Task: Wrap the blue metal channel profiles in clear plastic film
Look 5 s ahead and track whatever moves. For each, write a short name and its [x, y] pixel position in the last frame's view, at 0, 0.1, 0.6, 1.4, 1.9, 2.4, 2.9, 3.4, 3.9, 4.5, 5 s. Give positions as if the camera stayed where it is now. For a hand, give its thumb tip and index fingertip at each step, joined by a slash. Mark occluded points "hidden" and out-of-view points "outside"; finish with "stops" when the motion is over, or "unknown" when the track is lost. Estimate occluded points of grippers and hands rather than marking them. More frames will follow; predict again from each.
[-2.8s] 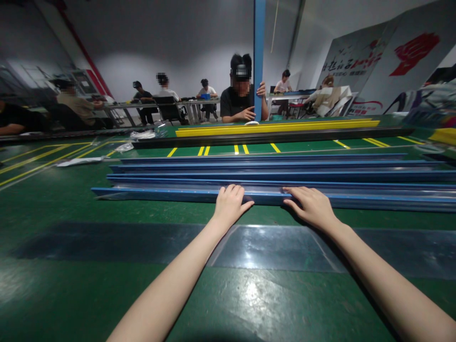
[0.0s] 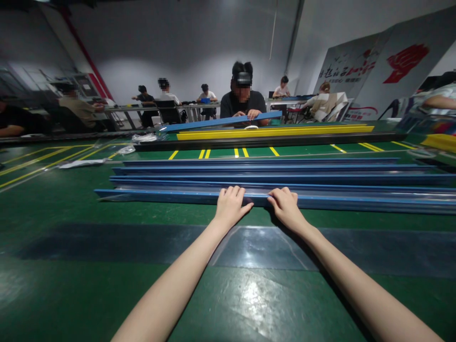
blue metal channel profile with clear film: [278, 199] [278, 198] [290, 197] [296, 198] stops
right hand: [268, 198]/[266, 200] [268, 197]/[267, 200] [292, 197]/[288, 200] [284, 202]/[277, 198] [282, 199]/[276, 199] [290, 202]/[283, 201] [274, 203]/[274, 198] [274, 204]/[273, 194] stops

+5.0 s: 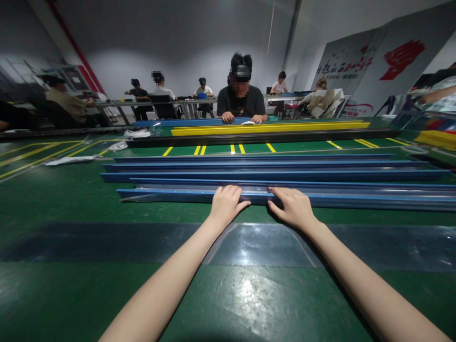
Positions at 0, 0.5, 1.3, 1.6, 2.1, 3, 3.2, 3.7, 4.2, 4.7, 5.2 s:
blue metal channel profile with clear film: [293, 197] [294, 197] [294, 197] [294, 197] [294, 197] [294, 197] [294, 197] [295, 197] [295, 197] [298, 197] [312, 197]
right hand: [270, 201]/[269, 190] [270, 201]/[269, 190] [270, 201]/[269, 189] [270, 201]/[269, 189] [270, 201]/[269, 190] [269, 198]/[271, 196] [269, 198]/[273, 197] [264, 199]/[264, 196] [258, 200]/[262, 196] [261, 195]/[263, 197] [282, 196]/[283, 198]

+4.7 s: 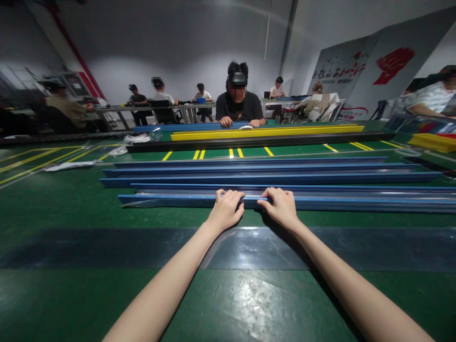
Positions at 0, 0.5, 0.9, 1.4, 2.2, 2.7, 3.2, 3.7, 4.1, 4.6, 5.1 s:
blue metal channel profile with clear film: [295, 200] [308, 200] [316, 199] [316, 199] stops
left hand: [243, 204]/[245, 198] [246, 204]/[245, 197] [246, 205]/[238, 198] stops
right hand: [259, 199]/[261, 200] [280, 199]/[280, 201] [290, 198]/[292, 200] [275, 204]/[281, 202] [260, 203]/[262, 198] stops

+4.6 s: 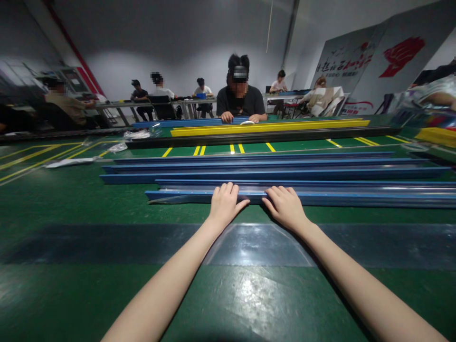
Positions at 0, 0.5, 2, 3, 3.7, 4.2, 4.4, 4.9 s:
blue metal channel profile with clear film: [316, 196] [316, 195] [316, 195] [321, 196] [324, 199] [328, 201] [331, 201] [332, 201]
left hand: [248, 201]/[237, 194] [248, 201]/[237, 194] [248, 201]/[239, 196] [248, 201]/[238, 196] [250, 201]/[241, 198] [253, 205]/[246, 199] [253, 203]/[243, 200] [241, 190]/[235, 197]
right hand: [263, 198]/[266, 197] [265, 198]/[265, 197] [265, 198]/[266, 197] [265, 197]/[268, 199] [274, 200]/[272, 204] [286, 203]/[284, 206] [287, 203]/[286, 207] [278, 206]/[283, 204]

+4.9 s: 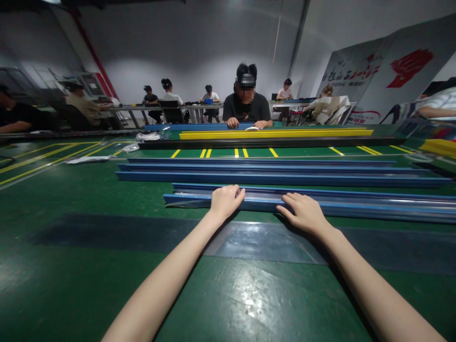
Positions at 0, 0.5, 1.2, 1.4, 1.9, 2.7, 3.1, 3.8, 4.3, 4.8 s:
blue metal channel profile with clear film: [329, 204] [329, 204] [319, 203] [318, 204] [311, 203] stops
left hand: [244, 191]/[238, 197] [238, 203]/[231, 199] [232, 205]/[227, 199] [232, 205]/[226, 199] [232, 204]/[220, 200] [226, 201]/[221, 202] [219, 200]/[217, 200] [204, 205]/[201, 204] [199, 205]/[195, 205] [200, 207]/[197, 203]
right hand: [278, 207]/[283, 206] [278, 206]/[284, 207] [278, 207]/[283, 207] [273, 206]/[276, 204] [237, 202]/[244, 205] stops

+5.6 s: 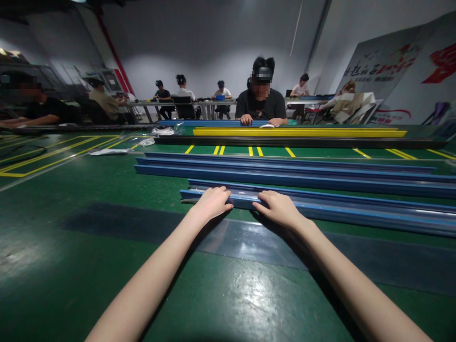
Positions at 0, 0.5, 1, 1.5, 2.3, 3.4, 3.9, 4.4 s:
blue metal channel profile with clear film: [341, 210] [347, 209] [358, 210] [357, 210] [329, 203] [296, 202] [282, 199] [270, 196]
left hand: [232, 205]/[228, 200] [237, 205]/[229, 200] [283, 207]/[271, 201] [293, 191]/[284, 191] [252, 182]/[250, 186] [275, 186]/[271, 191] [239, 180]/[237, 187] [246, 180]/[243, 183]
right hand: [255, 203]/[259, 205] [299, 212]/[303, 210] [303, 211]/[308, 209] [310, 212]/[315, 210] [302, 181]/[302, 186] [293, 186]/[289, 191] [308, 186]/[306, 194] [306, 186]/[305, 194]

